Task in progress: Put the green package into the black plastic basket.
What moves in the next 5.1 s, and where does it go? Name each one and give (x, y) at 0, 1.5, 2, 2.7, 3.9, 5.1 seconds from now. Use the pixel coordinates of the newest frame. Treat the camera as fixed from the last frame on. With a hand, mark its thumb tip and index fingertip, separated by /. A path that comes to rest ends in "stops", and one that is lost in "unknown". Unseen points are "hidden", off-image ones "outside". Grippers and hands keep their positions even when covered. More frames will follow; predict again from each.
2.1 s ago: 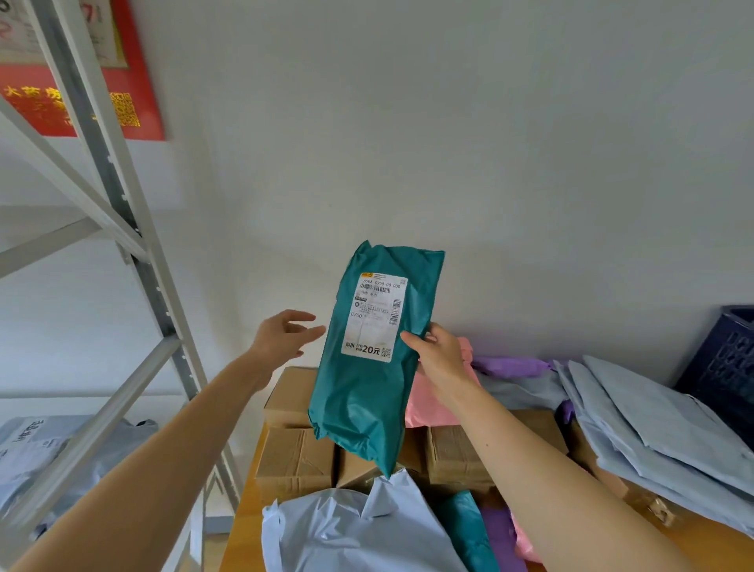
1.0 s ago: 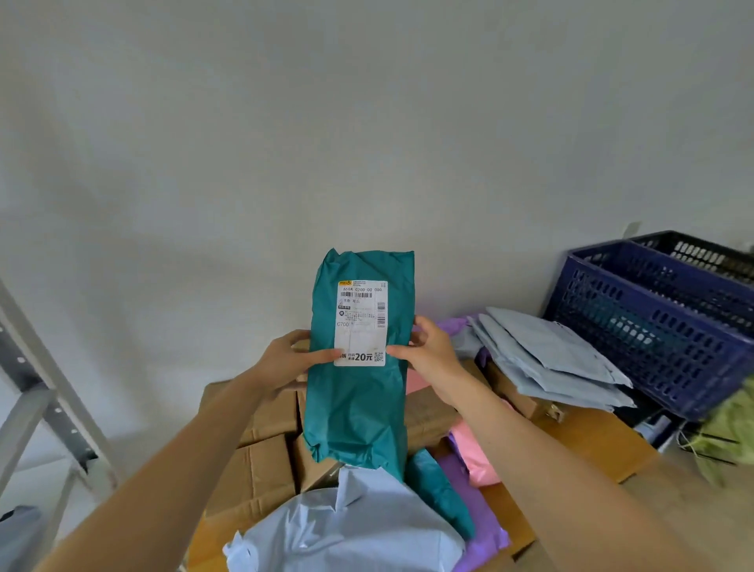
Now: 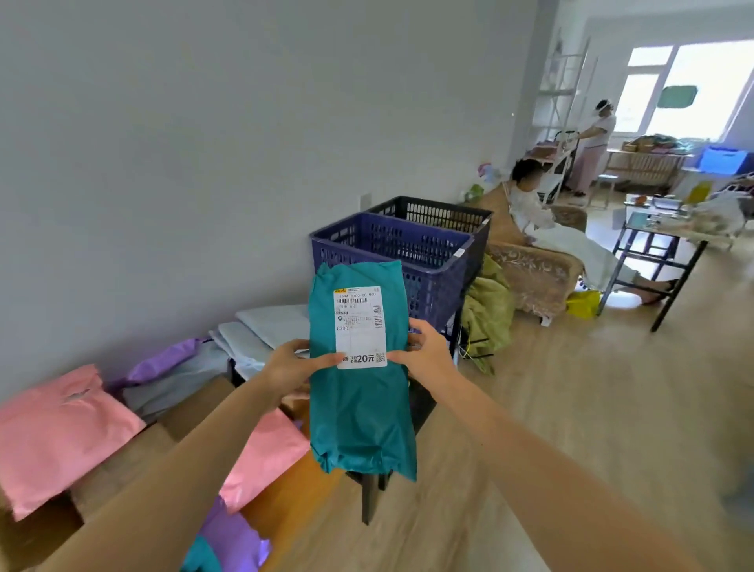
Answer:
green plastic mailer package: (362, 368) (524, 251) (536, 223) (501, 196) (429, 235) (419, 241)
left hand: (343, 354)/(320, 343) (507, 249)/(486, 251) (515, 224)/(495, 227) (479, 195)/(459, 199) (415, 240)/(400, 243) (415, 245)/(400, 247)
right hand: (385, 357)/(398, 325) (527, 255)/(532, 241) (531, 227)/(529, 217) (489, 200)/(483, 194) (424, 242)/(414, 241) (415, 253)/(403, 251)

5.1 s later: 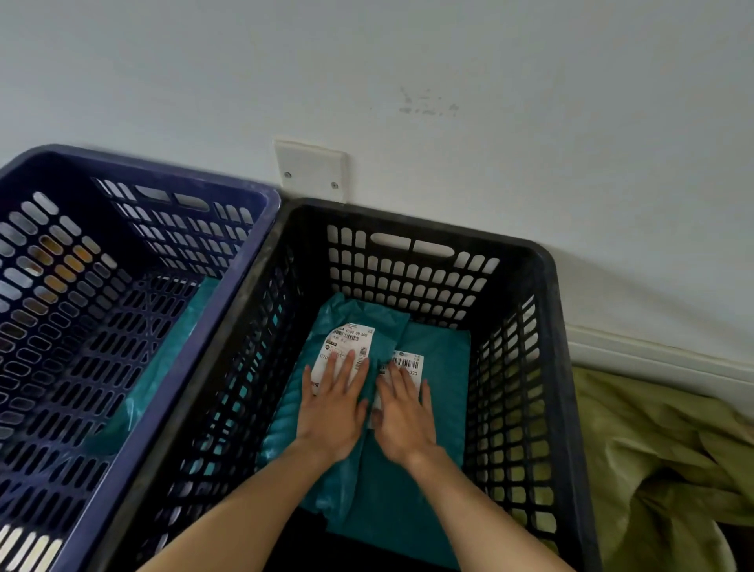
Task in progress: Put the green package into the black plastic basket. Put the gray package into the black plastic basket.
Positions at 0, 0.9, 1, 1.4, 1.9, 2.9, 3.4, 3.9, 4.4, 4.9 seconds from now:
green plastic mailer package: (330, 407) (319, 425) (319, 425) (319, 425) (319, 425) hidden hidden hidden hidden hidden
left hand: (365, 394)/(360, 351) (352, 364)/(353, 322) (351, 351)/(352, 306) (246, 285)/(244, 223) outside outside outside outside outside outside
right hand: (378, 401)/(381, 364) (396, 363)/(400, 321) (393, 347)/(399, 305) (300, 270)/(303, 232) outside outside outside outside outside outside

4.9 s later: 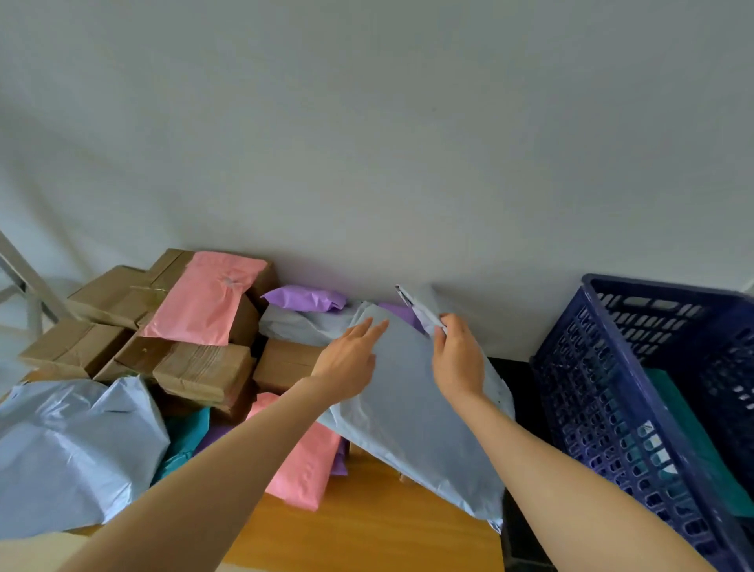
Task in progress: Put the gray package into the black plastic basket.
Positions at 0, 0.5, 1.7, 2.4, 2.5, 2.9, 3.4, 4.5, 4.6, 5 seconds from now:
gray mailer with white label: (442, 330) (466, 318) (389, 351) (328, 334) (330, 346) (333, 396) (347, 402) (297, 288) (290, 283) (290, 287)
left hand: (371, 348)/(385, 311) (393, 335)/(395, 296) (274, 372)/(282, 371) (211, 284)/(225, 284) (231, 284)/(243, 284) (281, 315)/(294, 318) (282, 336)/(267, 310) (212, 349)/(196, 322) (188, 337)/(177, 306) (159, 315)/(150, 292)
right hand: (442, 326)/(441, 326) (490, 266)/(490, 276) (496, 283)/(485, 293) (494, 319)/(523, 266) (477, 290)/(497, 231) (309, 310)/(297, 281) (331, 311)/(315, 313) (391, 246)/(384, 239) (408, 268)/(395, 249) (412, 305)/(405, 255)

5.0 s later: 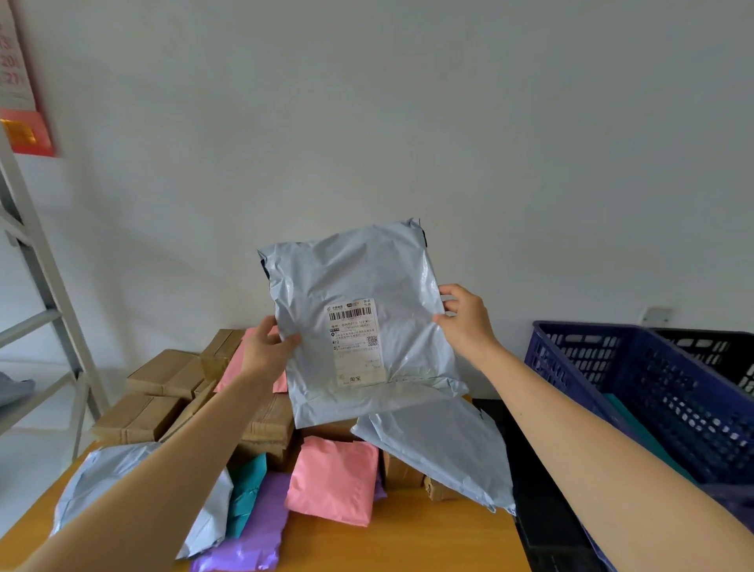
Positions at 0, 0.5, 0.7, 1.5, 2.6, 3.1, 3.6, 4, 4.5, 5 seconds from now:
gray mailer with white label: (359, 324) (396, 331) (438, 338) outside outside outside outside outside (733, 430) (740, 429)
left hand: (300, 337)/(295, 325) (336, 332)/(330, 317) (375, 335)/(371, 320) (720, 417)/(711, 395) outside outside outside/(746, 359) (712, 395)/(706, 392) (690, 413)/(670, 411) (726, 407)/(699, 393)
right hand: (440, 317)/(433, 293) (477, 336)/(472, 310) (523, 348)/(516, 321) outside outside outside outside outside outside (736, 410)/(725, 393)

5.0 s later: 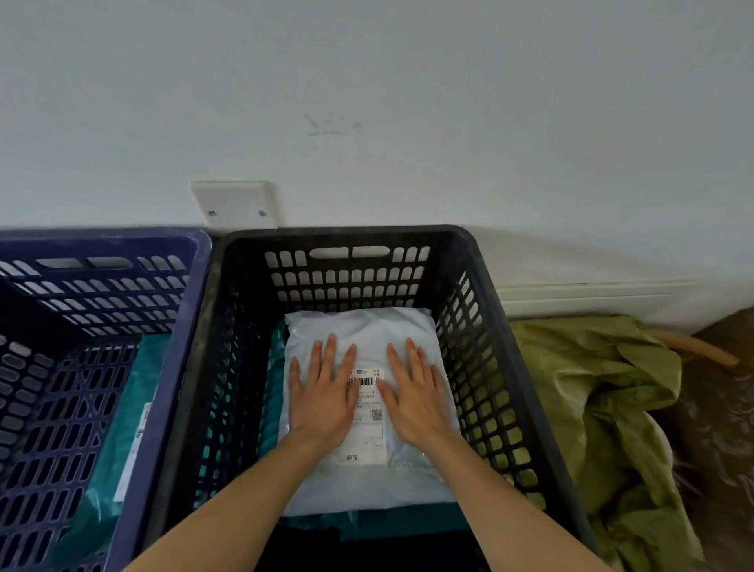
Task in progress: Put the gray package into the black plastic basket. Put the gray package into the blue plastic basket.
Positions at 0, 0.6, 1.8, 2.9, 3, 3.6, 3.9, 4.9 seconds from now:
gray mailer with white label: (368, 410) (362, 412) (352, 429) (352, 429) (352, 429) hidden hidden hidden
left hand: (356, 377)/(348, 341) (354, 382)/(347, 343) (290, 482)/(275, 405) unknown
right hand: (381, 376)/(394, 338) (376, 380)/(387, 345) (378, 467)/(393, 405) unknown

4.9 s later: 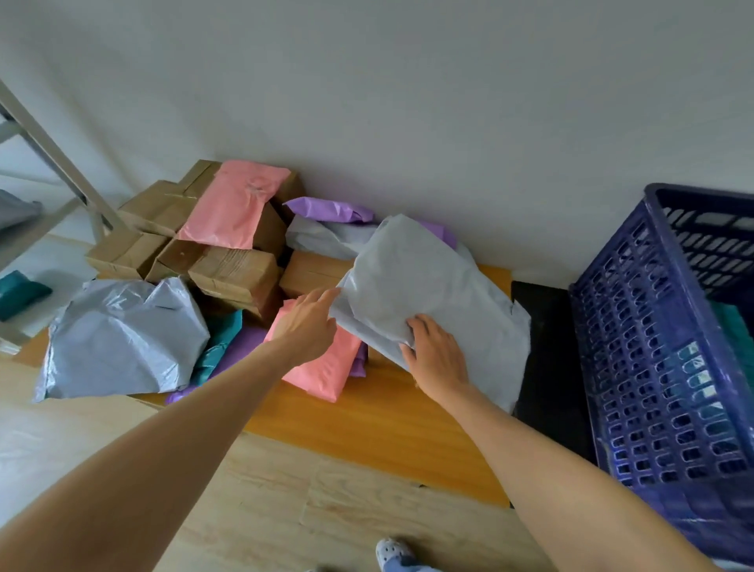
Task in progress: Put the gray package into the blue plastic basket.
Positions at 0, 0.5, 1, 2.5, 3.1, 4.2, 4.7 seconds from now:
gray mailer with red handwriting: (434, 307) (458, 293) (451, 230) (388, 305) (356, 230) (372, 133) (389, 170)
left hand: (332, 312)/(337, 280) (327, 291)/(343, 263) (318, 267)/(329, 229) (333, 216)/(325, 213) (251, 144)/(245, 164) (206, 100)/(194, 74) (240, 152)/(238, 113)
right hand: (401, 339)/(408, 319) (432, 315)/(438, 311) (435, 241)/(440, 248) (328, 224)/(351, 192) (411, 221)/(465, 168) (423, 188)/(464, 141) (438, 210)/(481, 156)

